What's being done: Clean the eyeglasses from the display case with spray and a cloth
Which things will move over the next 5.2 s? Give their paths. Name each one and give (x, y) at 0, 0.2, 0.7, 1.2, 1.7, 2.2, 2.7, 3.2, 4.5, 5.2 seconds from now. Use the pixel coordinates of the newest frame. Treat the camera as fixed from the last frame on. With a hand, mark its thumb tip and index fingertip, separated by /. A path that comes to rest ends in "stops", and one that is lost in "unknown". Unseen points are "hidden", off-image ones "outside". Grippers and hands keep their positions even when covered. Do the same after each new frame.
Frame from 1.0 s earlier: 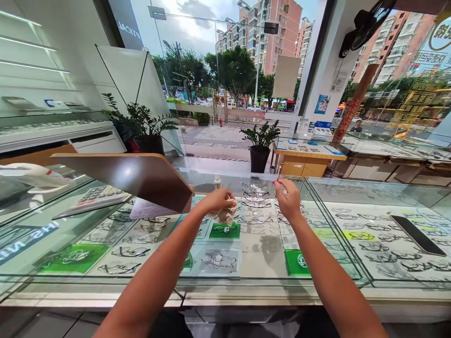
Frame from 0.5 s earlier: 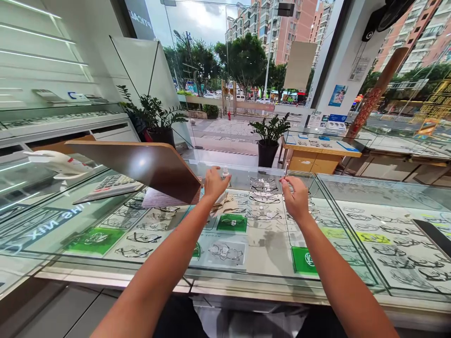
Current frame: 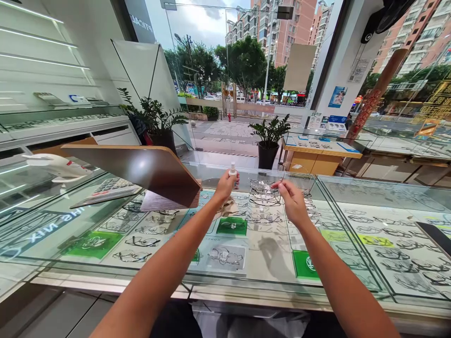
small white spray bottle: (233, 174) (244, 186) (249, 193) (251, 194) (262, 200) (227, 173) (226, 179) stops
beige cleaning cloth: (227, 206) (227, 206) (227, 206) (227, 206) (227, 206) (227, 206) (227, 206) (227, 206) (222, 211) (232, 195)
thin-framed eyeglasses: (268, 185) (265, 188) (261, 191) (262, 191) (267, 186) (264, 188) (263, 189) stops
left hand: (238, 177)/(237, 177) (241, 172)/(245, 192) (252, 182)/(247, 204) (255, 183)/(248, 205) (267, 198)/(252, 213) (231, 174)/(233, 175) (228, 182)/(227, 178) (229, 182)/(226, 177) (232, 199)/(227, 198) (237, 171)/(234, 179)
right hand: (280, 184)/(273, 189) (274, 188)/(267, 194) (264, 197)/(255, 207) (265, 196)/(256, 205) (273, 189)/(264, 196) (278, 186)/(269, 192) (275, 188)/(268, 194) (275, 188)/(267, 194) (275, 188)/(268, 194) (273, 189)/(265, 197)

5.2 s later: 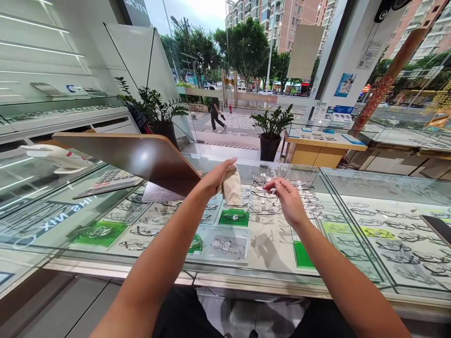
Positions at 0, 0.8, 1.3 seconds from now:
beige cleaning cloth: (232, 186) (245, 186) (265, 211)
left hand: (238, 162)/(235, 171) (245, 166)/(244, 165) (264, 204)/(264, 204)
right hand: (275, 181)/(267, 189) (274, 186)/(264, 195) (277, 187)/(270, 198)

